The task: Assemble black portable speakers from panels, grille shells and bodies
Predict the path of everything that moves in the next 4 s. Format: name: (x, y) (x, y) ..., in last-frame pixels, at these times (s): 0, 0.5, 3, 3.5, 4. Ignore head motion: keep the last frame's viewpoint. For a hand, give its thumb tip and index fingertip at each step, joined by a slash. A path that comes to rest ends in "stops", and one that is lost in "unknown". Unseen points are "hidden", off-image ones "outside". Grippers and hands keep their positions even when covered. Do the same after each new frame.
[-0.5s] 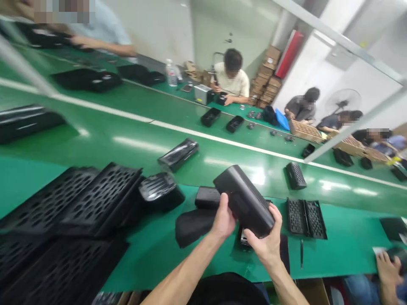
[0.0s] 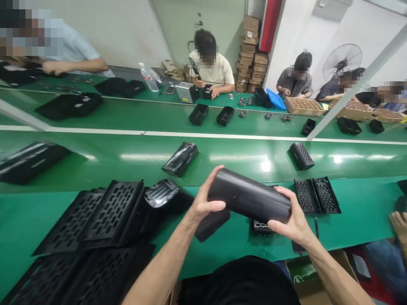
black speaker body: (250, 197) (264, 194) hidden hidden hidden
black fabric sheet: (212, 224) (212, 224) (212, 224) (210, 217) (238, 223)
left hand: (223, 203)/(221, 166) (240, 201)/(252, 195) (226, 204)/(226, 213) (217, 219)/(218, 222) (237, 228)/(236, 235)
right hand: (268, 220)/(276, 190) (252, 215)/(257, 190) unknown

